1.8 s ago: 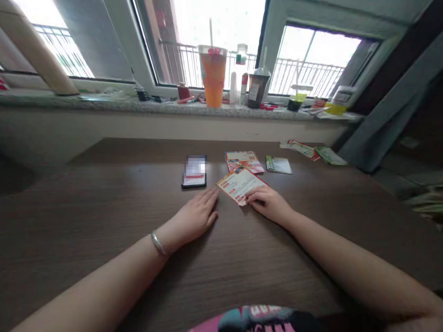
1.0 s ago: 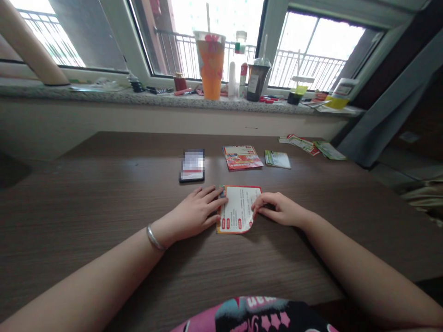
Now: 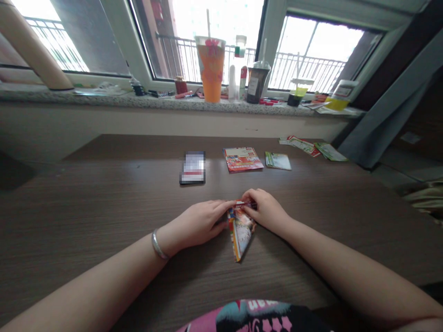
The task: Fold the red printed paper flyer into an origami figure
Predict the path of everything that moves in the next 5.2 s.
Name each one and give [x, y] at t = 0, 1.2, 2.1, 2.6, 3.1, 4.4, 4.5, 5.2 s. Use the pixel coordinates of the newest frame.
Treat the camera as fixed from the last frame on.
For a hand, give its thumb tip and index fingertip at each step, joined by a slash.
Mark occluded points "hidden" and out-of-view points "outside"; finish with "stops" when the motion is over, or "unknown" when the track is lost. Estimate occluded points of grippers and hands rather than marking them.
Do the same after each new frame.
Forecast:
red printed paper flyer: [241, 228] [230, 225] [233, 226] [228, 227] [236, 211] [236, 215] [236, 218] [231, 223]
left hand: [228, 223]/[241, 206] [226, 213]/[220, 201] [226, 205]/[228, 200] [232, 209]/[234, 203] [235, 210]/[230, 208] [230, 208]/[229, 214] [231, 208]/[231, 209] [235, 208]/[231, 211]
right hand: [244, 208]/[244, 205] [238, 222]/[227, 212] [239, 215]/[233, 199] [240, 211]/[239, 212] [242, 204]/[244, 208] [240, 206]/[245, 212] [240, 209]/[245, 214] [238, 209]/[242, 213]

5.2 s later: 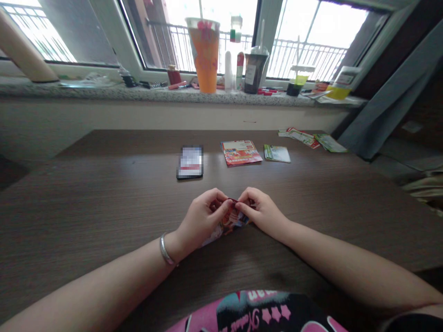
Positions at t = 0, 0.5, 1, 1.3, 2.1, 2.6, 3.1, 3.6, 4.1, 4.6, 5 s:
red printed paper flyer: [230, 219] [220, 214] [227, 213] [230, 219] [235, 221] [230, 213] [229, 214] [227, 213] [227, 211] [228, 212] [230, 217]
left hand: [233, 204]/[229, 207] [222, 193]/[220, 196] [226, 196]/[224, 198] [228, 201]/[229, 200] [227, 204]/[227, 206] [220, 198]/[218, 201] [219, 197]/[217, 200] [217, 195]/[217, 197] [216, 195]/[216, 199] [222, 194]/[222, 197] [225, 198]/[224, 199]
right hand: [236, 204]/[240, 208] [233, 225]/[226, 218] [240, 204]/[235, 193] [240, 201]/[238, 203] [239, 204]/[237, 203] [238, 216]/[232, 214] [238, 219]/[228, 215] [240, 214]/[227, 212] [243, 214]/[232, 215] [243, 198]/[239, 193] [239, 203]/[237, 202]

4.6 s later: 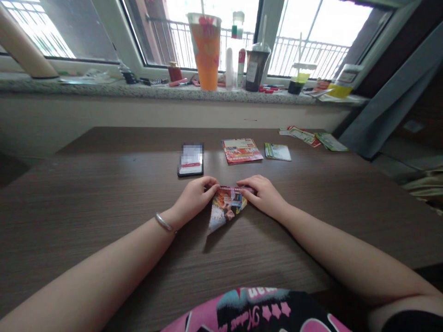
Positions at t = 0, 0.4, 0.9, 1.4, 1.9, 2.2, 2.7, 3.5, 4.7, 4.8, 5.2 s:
red printed paper flyer: [226, 204] [228, 208] [228, 206] [237, 191] stops
left hand: [220, 186]/[220, 189] [223, 190]/[222, 192] [222, 189]/[221, 182] [232, 205]/[239, 202] [232, 205]/[239, 202] [230, 206]/[239, 198] [229, 204]/[238, 196] [225, 206]/[239, 201] [226, 214]/[239, 205] stops
right hand: [241, 191]/[237, 186] [236, 196]/[235, 195] [238, 193]/[237, 194] [244, 184]/[243, 184] [244, 184]/[240, 182] [243, 186]/[239, 182] [241, 190]/[237, 183] [245, 188]/[239, 187] [242, 194]/[238, 191] [241, 197]/[239, 199] [242, 204]/[239, 205]

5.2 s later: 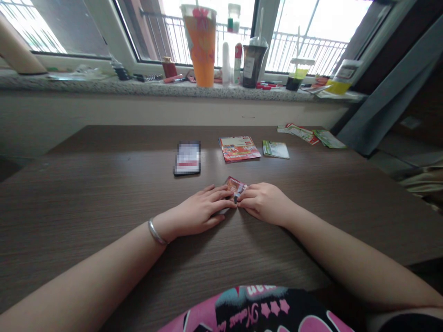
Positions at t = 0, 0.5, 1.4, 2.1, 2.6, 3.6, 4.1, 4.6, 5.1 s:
left hand: [223, 217]/[238, 207] [223, 219]/[236, 208] [221, 218]/[235, 209] [221, 202]/[236, 200] [214, 201]/[226, 204] [184, 199]/[195, 207] [208, 206]/[223, 200] [206, 202]/[216, 201] [199, 201]/[205, 204]
right hand: [241, 207]/[238, 208] [258, 201]/[257, 204] [276, 194]/[272, 197] [245, 201]/[232, 201] [245, 201]/[237, 203] [247, 201]/[238, 203] [242, 201]/[234, 199] [256, 195]/[250, 200] [274, 192]/[269, 200]

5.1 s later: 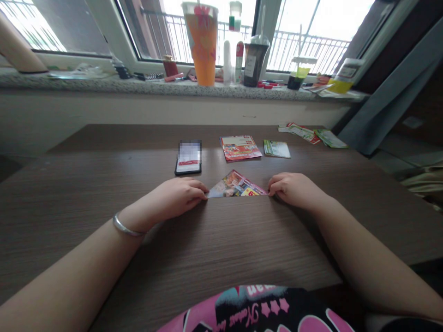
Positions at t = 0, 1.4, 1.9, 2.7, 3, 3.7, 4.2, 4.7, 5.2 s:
red printed paper flyer: [235, 186] [233, 200] [230, 199] [230, 203] [231, 200] [231, 200] [230, 202] [233, 207] [240, 202]
left hand: [201, 198]/[207, 202] [215, 208]/[226, 194] [215, 216]/[222, 202] [219, 211]/[223, 198] [219, 205]/[221, 199] [222, 205]/[229, 193] [223, 204]/[229, 192] [220, 211]/[225, 175] [218, 211]/[233, 196]
right hand: [277, 190]/[271, 198] [243, 221]/[240, 203] [247, 215]/[238, 197] [245, 217]/[237, 203] [243, 213]/[237, 206] [243, 209]/[244, 211] [239, 207]/[244, 212] [244, 199]/[251, 205] [255, 187]/[260, 192]

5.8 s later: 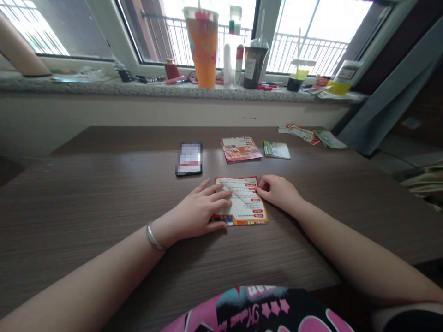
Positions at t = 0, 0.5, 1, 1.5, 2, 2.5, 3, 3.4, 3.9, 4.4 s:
red printed paper flyer: [240, 200] [235, 204] [234, 207] [232, 202] [235, 204] [247, 221] [247, 223] [246, 223] [243, 224] [240, 226]
left hand: [227, 228]/[233, 207] [226, 232]/[227, 207] [223, 238]/[230, 194] [225, 231]/[235, 200] [228, 225]/[235, 203] [226, 228]/[241, 210] [221, 224]/[239, 207] [222, 219]/[238, 206] [230, 209]/[235, 193] [241, 216]/[227, 197]
right hand: [257, 189]/[262, 191] [250, 207]/[238, 205] [249, 236]/[235, 212] [245, 219]/[237, 216] [252, 207]/[247, 213] [252, 202]/[254, 208] [247, 199]/[250, 201] [243, 197]/[247, 199] [241, 198]/[245, 199] [239, 198]/[242, 200]

